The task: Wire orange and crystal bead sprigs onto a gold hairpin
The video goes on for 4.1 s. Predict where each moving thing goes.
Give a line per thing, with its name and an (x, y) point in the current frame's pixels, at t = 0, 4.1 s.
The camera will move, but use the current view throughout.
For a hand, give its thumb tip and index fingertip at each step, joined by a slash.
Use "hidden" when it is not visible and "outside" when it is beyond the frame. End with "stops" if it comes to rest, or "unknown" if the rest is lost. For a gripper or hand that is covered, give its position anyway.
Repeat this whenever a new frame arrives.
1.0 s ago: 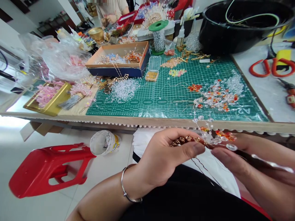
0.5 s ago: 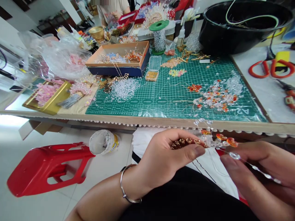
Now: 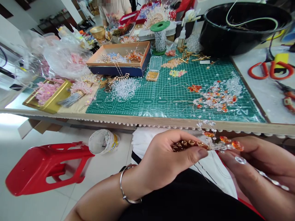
left hand: (224, 159)/(207, 150) (219, 152)/(208, 148)
right hand: (219, 160)/(216, 152) (220, 145)/(216, 159)

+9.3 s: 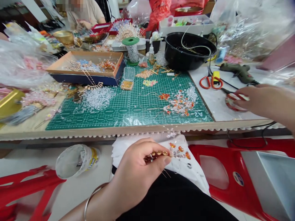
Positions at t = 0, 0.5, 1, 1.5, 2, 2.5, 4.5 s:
gold hairpin with bead sprigs: (168, 154) (176, 170) (178, 174) (186, 180) (168, 150) (170, 153) (161, 153)
left hand: (168, 156)/(171, 160) (175, 170)/(176, 180) (178, 174)/(180, 180) (188, 185)/(188, 188) (179, 154)/(164, 157) (179, 157)/(167, 157) (164, 151)/(157, 157)

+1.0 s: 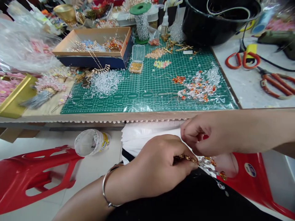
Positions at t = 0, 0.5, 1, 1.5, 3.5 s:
gold hairpin with bead sprigs: (196, 161) (207, 168) (187, 136) (189, 139) (178, 139)
left hand: (196, 162)/(197, 168) (209, 173)/(209, 177) (209, 141)/(183, 143) (207, 143)/(185, 143) (186, 136)/(174, 143)
right hand: (199, 149)/(203, 151) (184, 132)/(194, 134) (205, 141)/(194, 129) (198, 143)/(191, 148) (200, 141)/(184, 135)

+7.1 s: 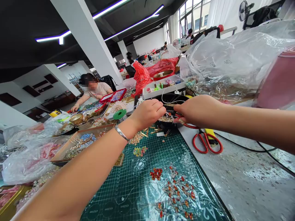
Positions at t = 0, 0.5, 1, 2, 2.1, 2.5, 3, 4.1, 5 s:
gold hairpin with bead sprigs: (167, 115) (154, 110) outside hidden hidden hidden hidden hidden outside
red-handled pliers: (182, 119) (190, 116) (257, 192) outside stops
orange and crystal bead sprig: hidden hidden hidden (176, 161) (175, 162) hidden hidden hidden outside
left hand: (161, 111)/(161, 112) (146, 108)/(147, 111) outside outside outside unknown
right hand: (177, 119)/(180, 113) (190, 109)/(193, 105) (227, 160)/(227, 154) (170, 155)/(172, 149) (169, 152)/(173, 151) unknown

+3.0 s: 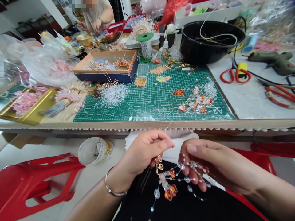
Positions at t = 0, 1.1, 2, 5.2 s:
gold hairpin with bead sprigs: (161, 172) (166, 177) (150, 156) (184, 157)
orange and crystal bead sprig: (197, 169) (191, 169) (193, 165) hidden
left hand: (173, 142)/(170, 147) (183, 146)/(178, 152) (159, 129)/(157, 133) (174, 158)/(185, 160)
right hand: (182, 147)/(184, 165) (178, 153)/(178, 158) (185, 147)/(192, 162) unknown

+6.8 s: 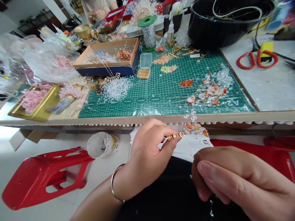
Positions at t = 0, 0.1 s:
right hand: (197, 169)/(209, 203) (199, 173)/(220, 207)

